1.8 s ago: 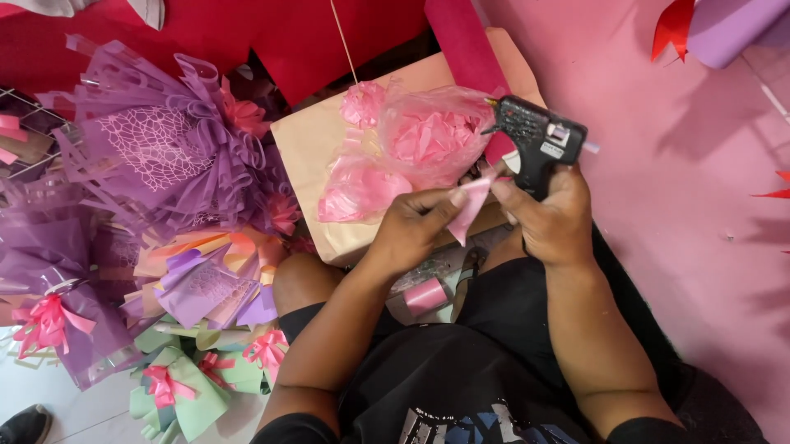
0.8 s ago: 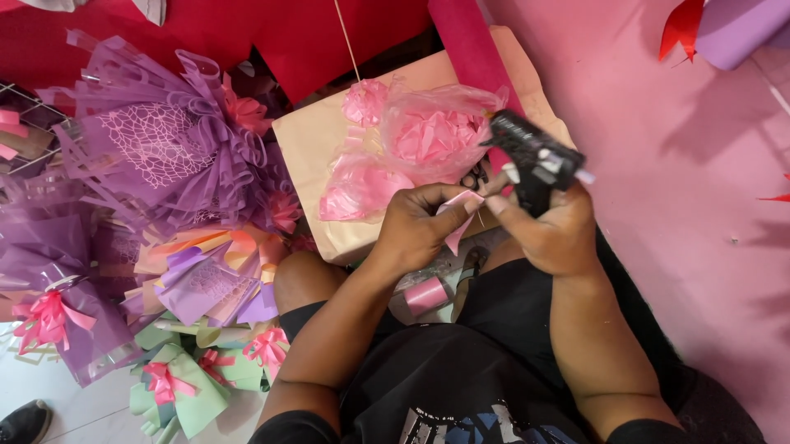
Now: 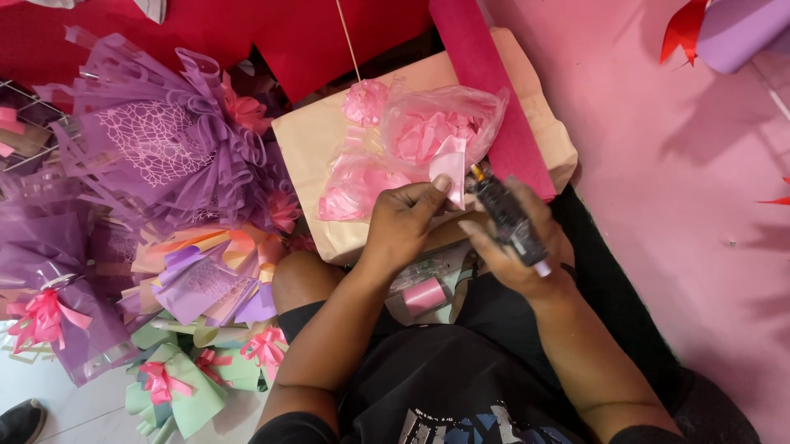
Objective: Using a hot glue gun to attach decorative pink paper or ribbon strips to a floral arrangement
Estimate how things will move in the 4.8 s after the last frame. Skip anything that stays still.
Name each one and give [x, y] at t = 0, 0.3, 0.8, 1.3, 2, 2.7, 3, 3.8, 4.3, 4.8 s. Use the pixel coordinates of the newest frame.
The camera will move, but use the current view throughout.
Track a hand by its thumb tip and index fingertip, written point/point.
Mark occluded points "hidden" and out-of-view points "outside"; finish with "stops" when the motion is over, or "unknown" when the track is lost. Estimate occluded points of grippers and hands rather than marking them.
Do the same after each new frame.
black hot glue gun: [506, 216] [499, 209] [534, 155] [530, 154] [573, 138] [528, 155] [522, 158] [500, 152] [501, 163] [488, 170]
pink satin ribbon piece: hidden hidden hidden hidden hidden hidden hidden [421, 197] [425, 172] [431, 178]
left hand: [448, 182]/[455, 206] [454, 185]/[461, 205] [466, 211]/[461, 218] [478, 186]/[486, 184] [439, 113]/[432, 126] [387, 166]/[384, 186] [382, 186]/[379, 183] [425, 183]/[417, 187] [428, 182]/[410, 154] [427, 181]/[420, 152]
right hand: [465, 222]/[506, 184] [465, 208]/[511, 166] [467, 192]/[488, 189] [474, 196]/[474, 190] [546, 162]/[529, 155] [501, 176]/[493, 189] [495, 180]/[489, 197] [451, 190]/[460, 184] [486, 193]/[478, 172] [473, 195]/[462, 192]

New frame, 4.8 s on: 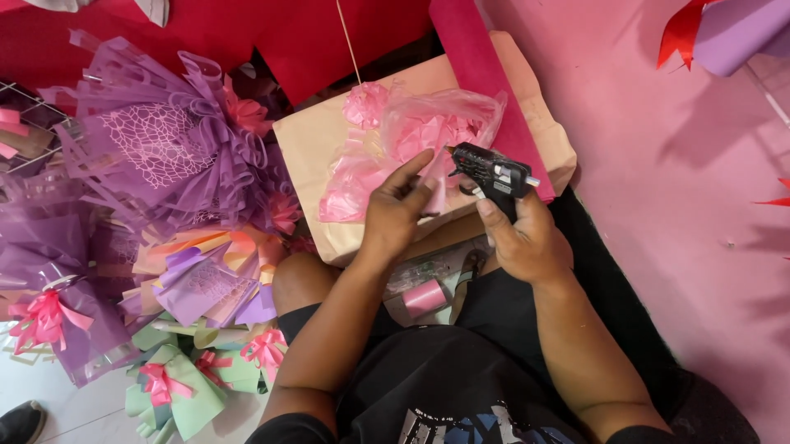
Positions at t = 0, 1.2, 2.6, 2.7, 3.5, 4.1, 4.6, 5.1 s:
black hot glue gun: [494, 174] [481, 222] [534, 156] [530, 157] [533, 138] [500, 186] [514, 154] [522, 148]
pink satin ribbon piece: [434, 181] [437, 157] [447, 167] [449, 170] [469, 210] [458, 219] [460, 200] [460, 200]
left hand: [431, 184]/[424, 155] [448, 174]/[458, 197] [471, 180]/[476, 192] [476, 183]/[481, 198] [469, 219]/[468, 216] [463, 198]/[479, 191] [473, 207]/[476, 208] [470, 207]/[477, 203]
right hand: [479, 199]/[467, 196] [467, 213]/[504, 174] [470, 203]/[488, 187] [475, 193]/[483, 185] [495, 198]/[508, 148] [474, 204]/[480, 169] [466, 195]/[476, 182] [491, 191]/[502, 171]

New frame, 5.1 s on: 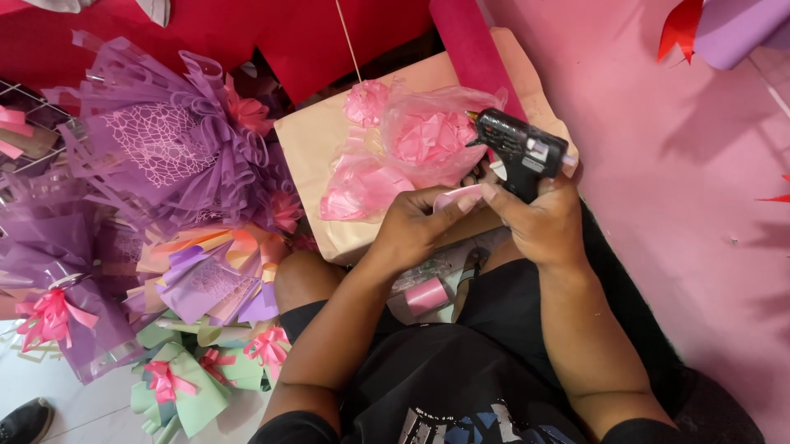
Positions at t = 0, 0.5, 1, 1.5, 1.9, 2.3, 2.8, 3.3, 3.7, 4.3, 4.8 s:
black hot glue gun: [521, 144] [548, 137] [547, 140] [545, 144] [543, 145] [545, 145] [540, 146] [522, 152] [519, 185] [496, 202] [547, 156]
pink satin ribbon piece: [459, 197] [477, 190] [477, 193] [477, 197] [475, 198] [477, 198] [474, 199] [471, 210] [438, 175] [429, 163] [452, 186]
left hand: [469, 204]/[476, 200] [377, 178]/[391, 184] [406, 191]/[419, 218] [412, 172]/[425, 219] [435, 199]/[426, 194] [429, 183]/[431, 167] [393, 172]/[402, 206] [462, 214]/[466, 196] [425, 172]/[430, 171] [412, 161]/[418, 158] [438, 179]/[443, 176]
right hand: [490, 188]/[501, 167] [507, 170]/[514, 180] [508, 176]/[515, 190] [502, 179]/[508, 196] [503, 179]/[510, 198] [504, 182]/[509, 198] [502, 183]/[507, 202] [499, 190]/[501, 162] [502, 220]/[512, 164] [476, 227]/[472, 205] [516, 181]/[504, 185]

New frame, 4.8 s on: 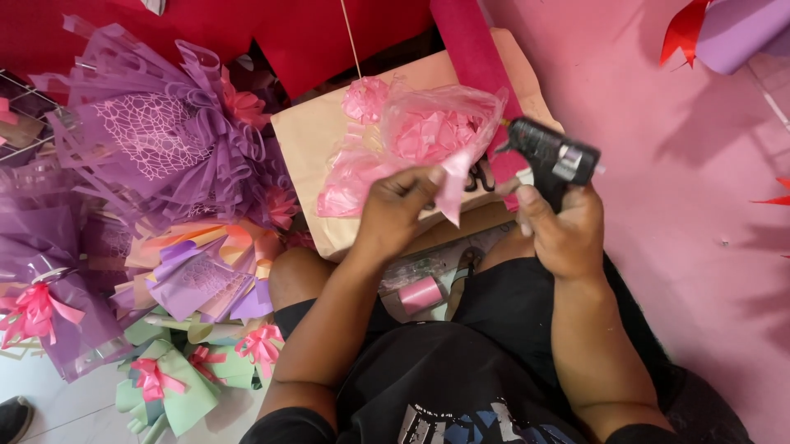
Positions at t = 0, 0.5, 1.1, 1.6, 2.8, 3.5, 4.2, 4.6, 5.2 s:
black hot glue gun: [552, 154] [545, 142] [516, 177] [528, 150] [506, 199] [539, 158] [579, 145] [463, 163] [564, 143]
pink satin ribbon piece: [454, 183] [473, 217] [463, 214] [463, 199] [465, 166] [459, 161] hidden hidden hidden
left hand: [441, 176]/[446, 173] [475, 203]/[479, 200] [466, 190]/[473, 192] [480, 206]/[483, 199] [463, 185]/[472, 194] [475, 180]/[483, 189] [440, 139]/[428, 124] [448, 122]/[425, 101] [385, 183]/[369, 172]
right hand: [520, 179]/[508, 182] [494, 188]/[499, 178] [481, 197]/[505, 148] [477, 185]/[488, 185] [466, 183]/[526, 154] [472, 185]/[478, 180] [535, 178]/[545, 168] [449, 182]/[454, 205] [540, 155]/[545, 161]

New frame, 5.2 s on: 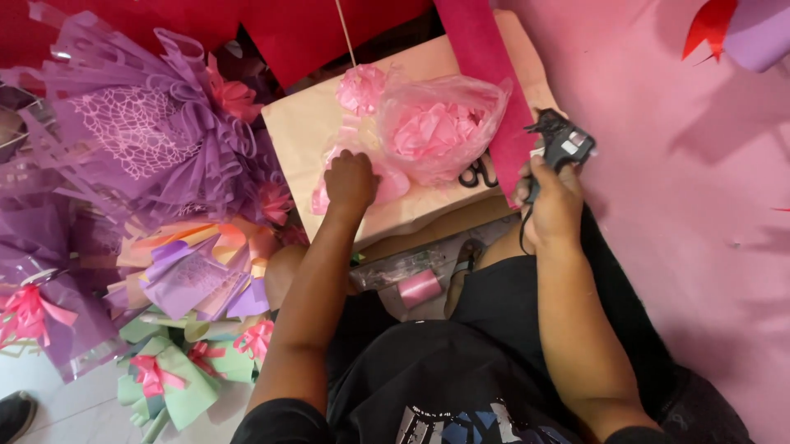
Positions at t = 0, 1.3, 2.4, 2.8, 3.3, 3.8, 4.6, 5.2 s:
black hot glue gun: [563, 142] [492, 179] [493, 197] [474, 219] [518, 175] [534, 155] [538, 153] [499, 180]
pink satin ribbon piece: hidden [423, 172] [405, 154] [429, 161] [449, 175] [449, 169] [466, 224] [452, 206]
left hand: [378, 179]/[361, 168] [413, 181]/[405, 151] [402, 164]/[417, 181] [424, 192]/[437, 206] [472, 199]/[471, 198] [462, 182]/[462, 187] [460, 205]/[466, 198] [466, 211]/[472, 216]
right hand: [538, 154]/[542, 160] [478, 215]/[480, 168] [487, 223]/[476, 198] [465, 198]/[490, 181] [472, 190]/[531, 146] [481, 191]/[493, 180] [500, 200]/[509, 153] [478, 205]/[497, 140]

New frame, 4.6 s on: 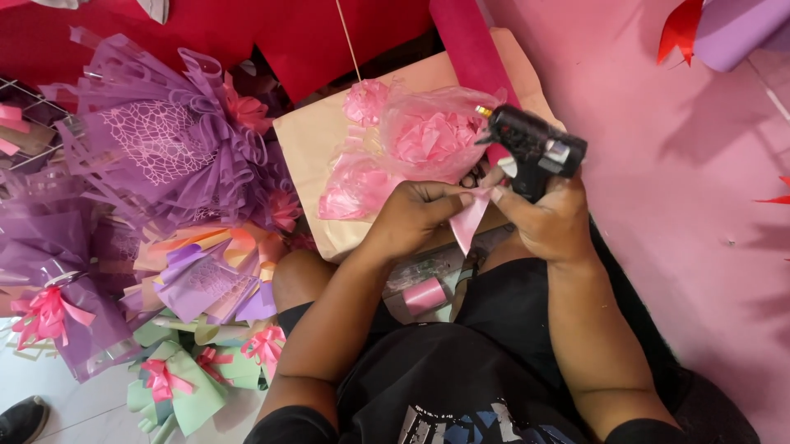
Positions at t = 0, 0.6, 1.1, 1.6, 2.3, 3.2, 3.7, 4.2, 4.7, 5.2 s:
black hot glue gun: [536, 146] [499, 172] [528, 145] [516, 142] [554, 127] [523, 178] [530, 130] [536, 130] [506, 175] [501, 184]
pink satin ribbon piece: [469, 216] [455, 197] [458, 193] [456, 190] [473, 184] [440, 180] [463, 213] stops
left hand: [463, 198]/[469, 192] [469, 202]/[474, 208] [468, 195]/[474, 203] [468, 196]/[465, 201] [372, 157]/[381, 162] [429, 171]/[437, 168] [455, 195]/[462, 184] [458, 198]/[462, 199] [461, 197]/[469, 204] [466, 198]/[473, 205]
right hand: [501, 192]/[508, 146] [480, 196]/[496, 134] [474, 191]/[483, 174] [484, 188]/[497, 169] [512, 160]/[513, 158] [511, 212]/[504, 184] [487, 175]/[499, 167] [484, 175]/[491, 169] [483, 190]/[497, 173] [485, 208]/[509, 166]

